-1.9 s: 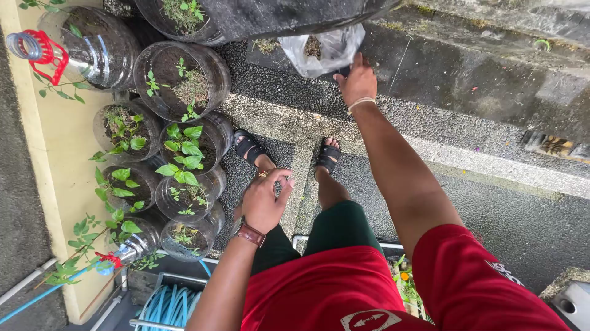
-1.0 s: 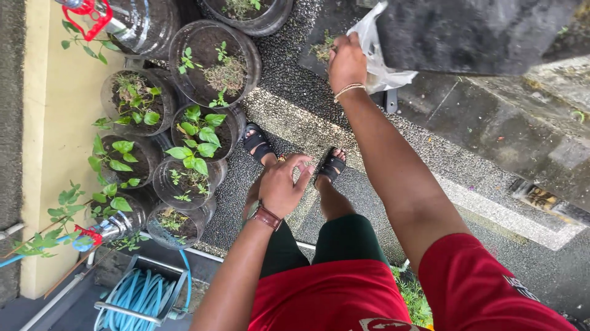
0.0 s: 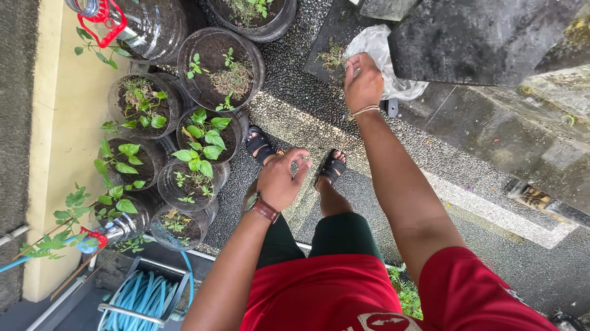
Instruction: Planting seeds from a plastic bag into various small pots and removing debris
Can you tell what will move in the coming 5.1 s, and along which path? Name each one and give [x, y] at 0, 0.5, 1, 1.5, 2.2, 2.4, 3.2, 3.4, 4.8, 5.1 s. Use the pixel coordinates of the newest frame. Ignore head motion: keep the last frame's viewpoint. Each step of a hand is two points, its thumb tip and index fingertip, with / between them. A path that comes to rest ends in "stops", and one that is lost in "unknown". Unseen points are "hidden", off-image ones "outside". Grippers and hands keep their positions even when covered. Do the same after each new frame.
handful of dried seed bits: [296, 165] [327, 159] [397, 130] [423, 114] hidden hidden hidden hidden hidden [336, 145]
small green plant sprig: [351, 66] [384, 90] [445, 118] [450, 114] [456, 109] [455, 106] [422, 97] [420, 100] hidden hidden
left hand: [309, 163]/[307, 155] [338, 156]/[343, 147] [415, 133]/[412, 127] [439, 119]/[447, 107] [427, 113]/[431, 112] [415, 112]/[418, 111] [409, 107]/[414, 104] [408, 107]/[413, 105] [395, 115]/[399, 111] [348, 144]/[349, 136]
right hand: [354, 64]/[350, 64] [387, 92]/[387, 92] [452, 118]/[454, 119] [459, 117]/[461, 117] [462, 106]/[465, 108] [461, 105]/[462, 108] [421, 107]/[424, 93] [420, 106]/[420, 100] [423, 88]/[422, 87] [384, 111]/[381, 108]

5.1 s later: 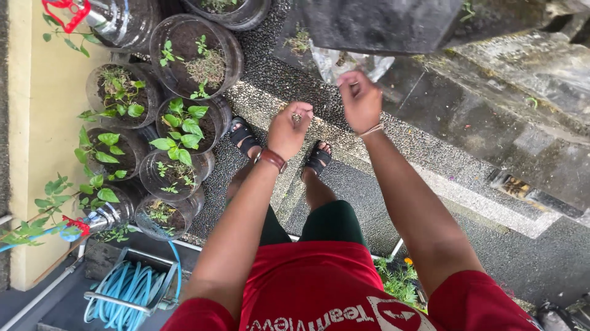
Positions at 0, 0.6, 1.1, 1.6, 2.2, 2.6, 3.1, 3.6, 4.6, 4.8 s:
handful of dried seed bits: [297, 118] [237, 103] [228, 100] [238, 103] [252, 106] [301, 112] hidden hidden hidden hidden
small green weed tuft: hidden hidden hidden hidden [310, 40] [361, 67] [416, 93] [422, 91] [424, 88] [429, 91]
left hand: [308, 116]/[310, 108] [248, 102]/[250, 94] [239, 99]/[241, 92] [251, 102]/[251, 96] [265, 105]/[266, 99] [316, 114]/[317, 106] [402, 111]/[403, 98] [414, 100]/[414, 95] [394, 88]/[395, 82] [393, 80]/[395, 75]
right hand: [343, 83]/[340, 79] [297, 49]/[298, 44] [308, 50]/[309, 47] [314, 49]/[313, 49] [316, 46]/[316, 43] [365, 76]/[365, 74] [419, 98]/[419, 98] [421, 96]/[424, 95] [424, 94]/[427, 93] [429, 99]/[431, 98]

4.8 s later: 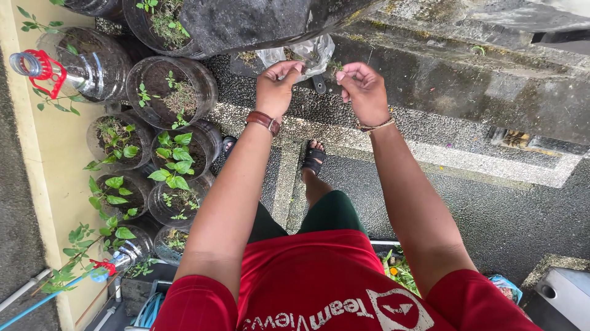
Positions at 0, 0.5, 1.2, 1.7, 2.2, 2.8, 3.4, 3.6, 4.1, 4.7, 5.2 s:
small green weed tuft: [336, 68] [347, 79] [319, 71] [321, 71] [334, 74] [344, 75] [322, 75] [321, 74] [319, 73] [325, 71] [325, 64]
left hand: [302, 68]/[302, 63] [293, 63]/[292, 53] [316, 74]/[315, 72] [313, 70]/[313, 69] [299, 71]/[299, 65] [301, 60]/[291, 66] [319, 75]/[318, 76] [314, 78]/[316, 77] [311, 78]/[313, 76] [306, 78]/[309, 78] [294, 65]/[293, 66]
right hand: [338, 75]/[340, 74] [350, 89]/[351, 87] [323, 80]/[325, 77] [326, 79]/[328, 77] [336, 80]/[338, 78] [345, 83]/[347, 80] [322, 81]/[324, 78] [324, 78]/[325, 77] [324, 79]/[325, 77] [325, 77]/[327, 73] [326, 70]/[327, 68]

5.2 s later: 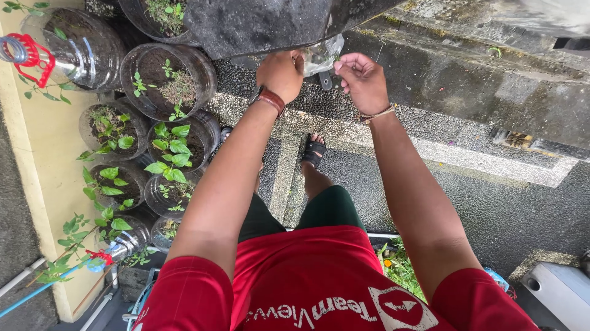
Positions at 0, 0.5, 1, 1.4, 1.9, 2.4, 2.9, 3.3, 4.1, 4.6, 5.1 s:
handful of dried seed bits: hidden hidden [234, 108] [189, 119] [167, 124] [167, 120] [182, 121] [210, 119] hidden hidden hidden
thin dried plant sprig: hidden hidden hidden hidden hidden [239, 50] [234, 54] [260, 75] [326, 78] [325, 72] [327, 73]
left hand: [301, 58]/[299, 60] [289, 79]/[293, 69] [243, 106]/[247, 95] [197, 119]/[199, 107] [178, 122]/[179, 112] [177, 120]/[179, 109] [193, 122]/[195, 111] [222, 118]/[225, 108] [319, 81]/[315, 73] [321, 71]/[319, 68] [316, 74]/[318, 74]
right hand: [336, 66]/[337, 64] [320, 48]/[322, 52] [280, 99]/[279, 103] [235, 82]/[233, 80] [233, 58]/[235, 50] [240, 56]/[241, 57] [238, 55]/[237, 54] [261, 77]/[263, 77] [334, 79]/[332, 77] [330, 76]/[330, 73] [334, 74]/[333, 72]

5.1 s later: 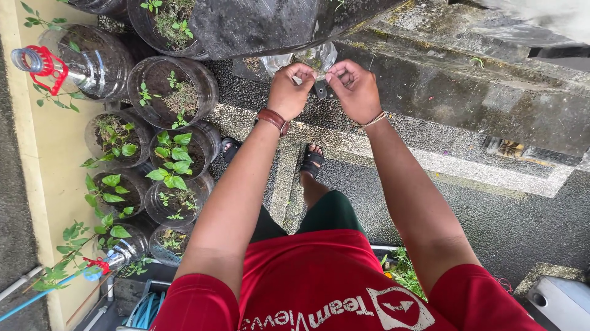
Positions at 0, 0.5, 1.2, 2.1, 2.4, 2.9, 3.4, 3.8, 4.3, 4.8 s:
thin dried plant sprig: [323, 75] [330, 72] [342, 79] [321, 74] [321, 74] [314, 58] hidden hidden hidden hidden
left hand: [313, 77]/[315, 77] [305, 82]/[309, 80] [306, 69]/[308, 65] [317, 68]/[316, 72] [305, 63]/[303, 70] [293, 68]/[292, 69] [298, 70]/[295, 68] [303, 67]/[302, 67] [301, 69]/[302, 68] [292, 63]/[289, 76]
right hand: [329, 76]/[328, 74] [333, 73]/[334, 73] [344, 82]/[345, 85] [325, 76]/[326, 78] [323, 77]/[324, 78] [317, 58]/[316, 55] [310, 64]/[310, 65] [306, 74]/[308, 75] [306, 72]/[306, 73] [311, 69]/[313, 70]

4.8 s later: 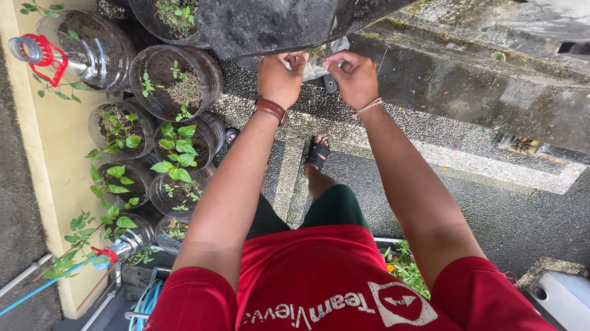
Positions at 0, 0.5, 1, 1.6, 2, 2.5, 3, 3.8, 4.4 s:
handful of dried seed bits: hidden hidden hidden [304, 127] [264, 162] [212, 206] hidden hidden hidden
left hand: [306, 56]/[302, 69] [312, 56]/[302, 66] [306, 89]/[306, 80] [316, 128]/[320, 119] [305, 154]/[311, 146] [221, 205]/[225, 192] [167, 202]/[168, 191] [119, 138]/[123, 134] [155, 130]/[158, 127]
right hand: [325, 62]/[327, 63] [343, 67]/[339, 64] [340, 67]/[338, 61] [357, 83]/[366, 71] [358, 144]/[362, 138] [308, 155]/[301, 142] [226, 163]/[218, 152] [161, 115]/[162, 107] [166, 93]/[170, 83]

